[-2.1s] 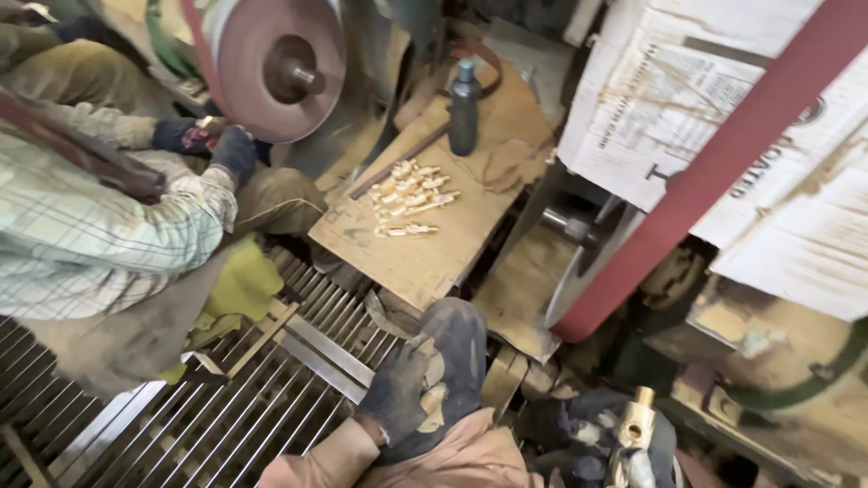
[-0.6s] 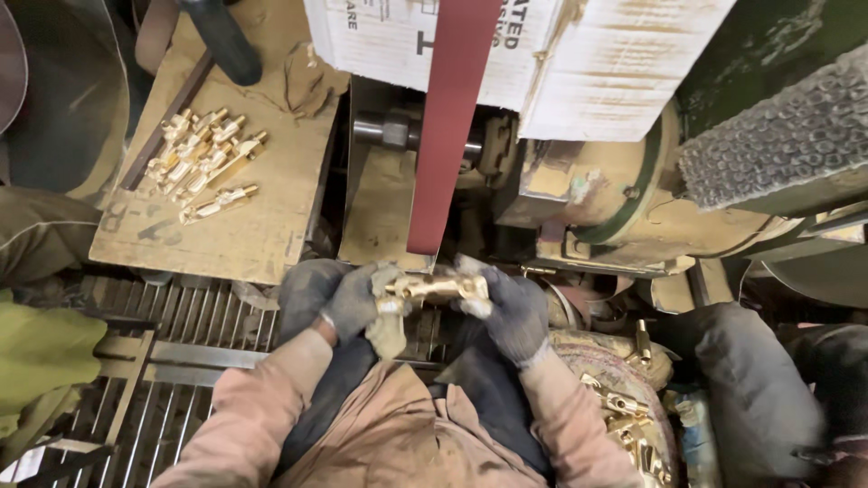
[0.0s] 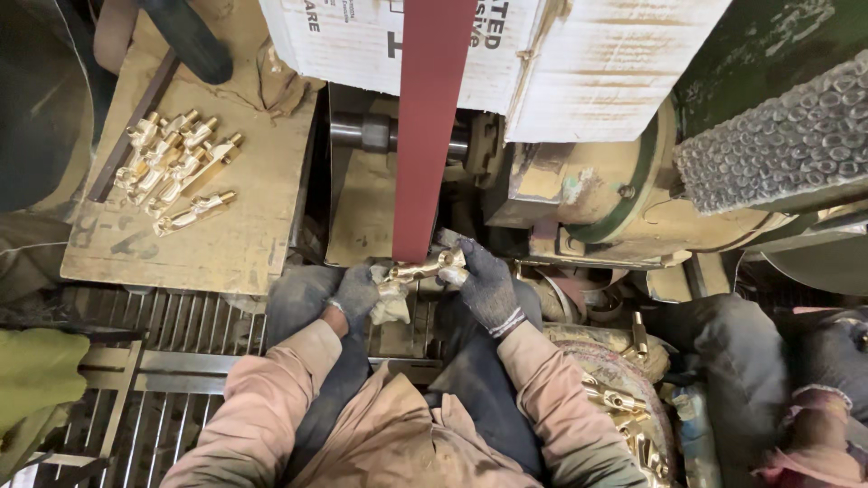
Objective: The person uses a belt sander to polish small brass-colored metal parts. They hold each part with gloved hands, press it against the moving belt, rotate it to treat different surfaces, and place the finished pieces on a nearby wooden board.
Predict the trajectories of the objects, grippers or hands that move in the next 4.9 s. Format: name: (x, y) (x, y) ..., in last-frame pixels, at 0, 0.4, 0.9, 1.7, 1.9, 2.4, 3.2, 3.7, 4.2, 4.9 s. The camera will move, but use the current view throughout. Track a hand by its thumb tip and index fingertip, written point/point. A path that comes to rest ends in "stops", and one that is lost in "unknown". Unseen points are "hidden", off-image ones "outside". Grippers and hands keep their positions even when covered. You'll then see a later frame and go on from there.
brass valve body: (423, 268) (419, 264) (412, 267) (411, 295) (419, 327) (402, 334) (392, 263) stops
small dirty cloth rag: (389, 298) (391, 306) (391, 309) (362, 323) (359, 333) (366, 343) (360, 287) stops
left hand: (419, 281)/(414, 269) (421, 291)/(413, 273) (420, 290)/(422, 280) (388, 315)/(394, 289) (373, 320)/(390, 308) (369, 348)/(383, 301) (374, 247)/(380, 234) (376, 240)/(382, 237) (371, 239)/(380, 234) (379, 225)/(388, 229)
right hand: (438, 268)/(448, 242) (429, 244)/(430, 220) (422, 219)/(418, 217) (444, 277)/(441, 265) (453, 346)/(455, 310) (453, 356)/(444, 317) (427, 260)/(417, 254) (427, 248)/(420, 251) (424, 254)/(421, 257) (423, 270)/(419, 267)

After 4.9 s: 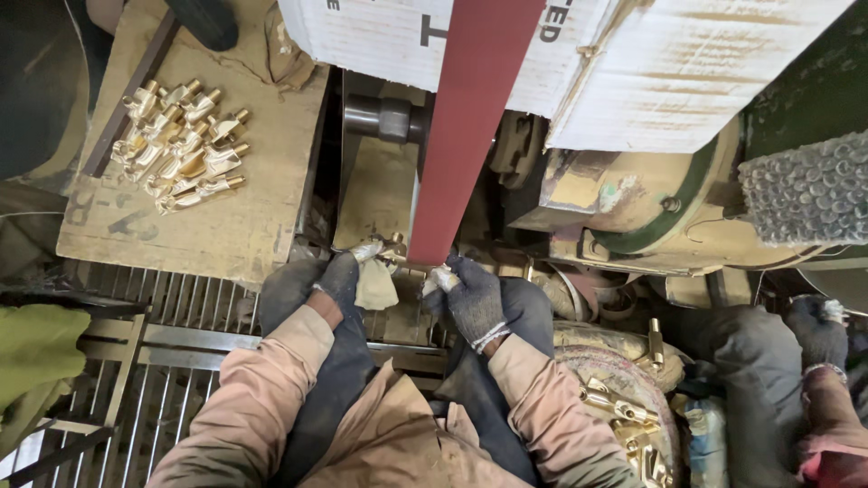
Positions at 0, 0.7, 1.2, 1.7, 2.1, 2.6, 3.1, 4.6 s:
brass valve body: (400, 256) (433, 333) (447, 388) (436, 348) (435, 277) (432, 266) (433, 266) (426, 272)
small dirty cloth rag: (374, 282) (391, 363) (384, 366) (374, 356) (371, 291) (380, 291) (387, 294) (376, 296)
left hand: (393, 220)/(403, 225) (409, 360)/(413, 322) (399, 361)/(406, 336) (384, 337)/(393, 311) (392, 275)/(396, 250) (397, 265)/(404, 244) (404, 257)/(408, 247) (395, 259)/(400, 248)
right hand: (438, 270)/(434, 266) (480, 338)/(449, 315) (460, 369)/(438, 379) (461, 381)/(464, 324) (454, 293)/(458, 267) (460, 263)/(452, 252) (461, 247)/(457, 249) (459, 259)/(452, 260)

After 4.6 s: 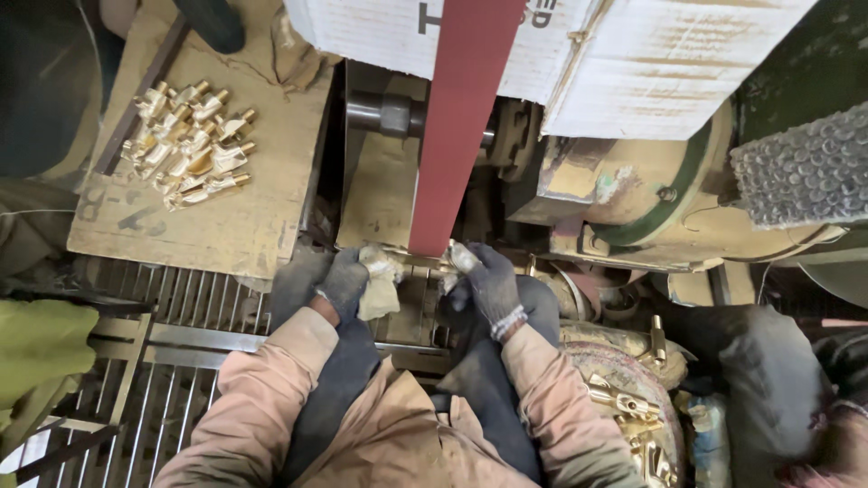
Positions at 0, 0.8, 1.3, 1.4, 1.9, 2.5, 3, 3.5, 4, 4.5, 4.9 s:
brass valve body: (427, 264) (428, 263) (430, 263) (432, 265) (450, 310) (452, 272) (443, 285) (437, 351) (515, 352) (613, 438) (602, 430)
small dirty cloth rag: (378, 287) (382, 288) (390, 290) (392, 290) (389, 326) (400, 291) (380, 304) (378, 346) (395, 337) (386, 334) (385, 335)
left hand: (396, 251)/(402, 241) (395, 254)/(399, 244) (403, 258)/(404, 253) (405, 258)/(406, 253) (405, 314)/(418, 294) (419, 265)/(426, 254) (400, 294)/(407, 274) (398, 354)/(406, 308) (406, 330)/(419, 312) (387, 331)/(408, 304) (393, 331)/(409, 307)
right hand: (459, 251)/(452, 253) (457, 247)/(453, 251) (467, 245)/(458, 252) (469, 246)/(461, 258) (486, 322)/(482, 300) (481, 282)/(482, 259) (473, 305)/(470, 277) (460, 398)/(454, 344) (533, 405)/(545, 377) (627, 457)/(638, 431) (659, 453)/(650, 432)

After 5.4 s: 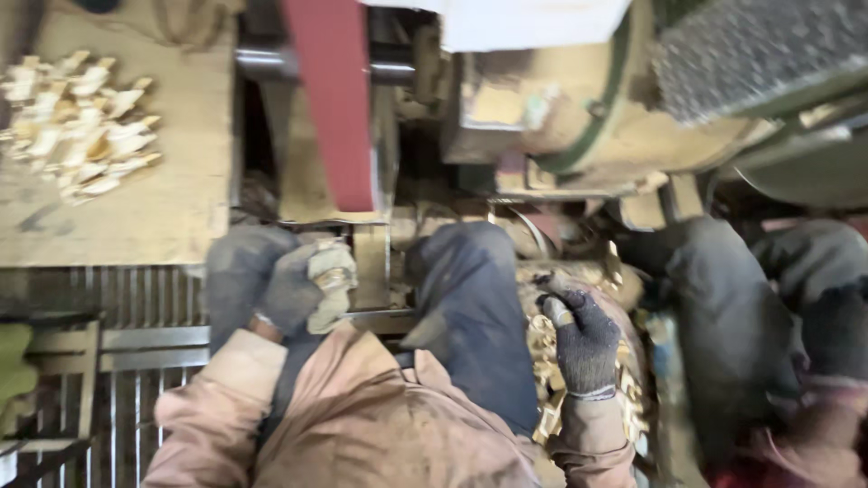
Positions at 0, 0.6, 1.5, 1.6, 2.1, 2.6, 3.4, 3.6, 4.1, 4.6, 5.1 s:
brass valve body: hidden hidden (133, 230) (135, 251) (341, 340) (392, 302) (381, 217) (380, 217) (375, 210) (367, 217) (356, 214)
small dirty cloth rag: (330, 286) (172, 226) (140, 251) (131, 273) (297, 349) (327, 325) (345, 251) (345, 251) (349, 260) (347, 268) (338, 257)
left hand: (335, 277)/(344, 253) (147, 173)/(119, 151) (109, 214)/(84, 184) (111, 242)/(84, 208) (312, 356)/(327, 323) (355, 338)/(343, 279) (372, 232)/(357, 203) (377, 232)/(355, 197) (367, 226)/(359, 214) (376, 239)/(379, 225) (363, 217)/(370, 218)
right hand: (554, 306)/(556, 288) (442, 270)/(436, 252) (444, 269)/(438, 255) (443, 269)/(438, 253) (383, 287)/(360, 287) (432, 270)/(402, 263) (400, 227)/(407, 198) (399, 224)/(406, 200) (385, 202)/(391, 161) (378, 169)/(375, 154) (375, 157)/(370, 167)

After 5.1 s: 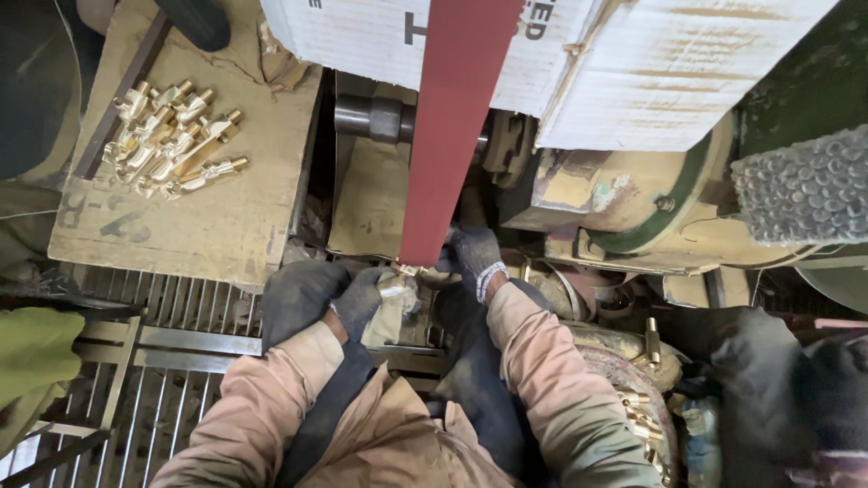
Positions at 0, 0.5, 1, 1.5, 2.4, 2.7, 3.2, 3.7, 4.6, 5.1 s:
brass valve body: (410, 268) (411, 300) (416, 346) (395, 268) (390, 255) (394, 263) (394, 263) (391, 256) (449, 359) (499, 375)
small dirty cloth rag: (388, 309) (363, 328) (363, 355) (350, 289) (368, 286) (358, 292) (360, 290) (359, 286) (396, 392) (311, 362)
left hand: (417, 273)/(423, 274) (388, 305)/(398, 289) (379, 353)/(388, 311) (368, 267)/(376, 236) (382, 242)/(385, 231) (373, 256)/(378, 231) (371, 251)/(380, 231) (375, 229)/(380, 233) (416, 408)/(415, 358) (314, 357)/(270, 317)
right hand: (436, 216)/(429, 223) (455, 286)/(454, 266) (461, 369)/(459, 322) (440, 287)/(438, 265) (439, 249)/(428, 251) (438, 271)/(432, 259) (436, 279)/(432, 258) (429, 270)/(425, 271) (479, 365)/(451, 334) (515, 355)/(479, 342)

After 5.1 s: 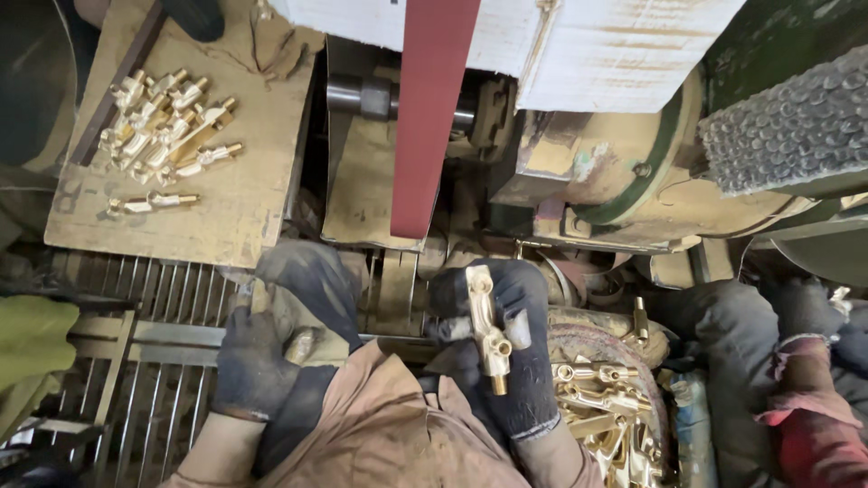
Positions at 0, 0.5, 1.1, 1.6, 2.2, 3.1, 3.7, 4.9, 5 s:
brass valve body: (487, 329) (426, 355) (438, 338) (421, 253) (417, 242) (418, 241) (423, 241) (419, 295) (422, 314)
small dirty cloth rag: (306, 332) (351, 315) (379, 327) (366, 257) (376, 265) (381, 267) (381, 265) (367, 307) (366, 325)
left hand: (310, 328)/(267, 288) (358, 325)/(352, 275) (398, 347)/(399, 293) (384, 258)/(387, 228) (391, 244)/(382, 226) (393, 243)/(396, 225) (394, 244)/(391, 221) (377, 309)/(376, 271) (362, 314)/(375, 282)
right hand: (502, 308)/(468, 302) (442, 340)/(417, 348) (459, 353)/(442, 310) (437, 276)/(443, 244) (440, 242)/(436, 227) (445, 222)/(435, 224) (443, 223)/(435, 226) (446, 303)/(443, 273) (447, 329)/(445, 288)

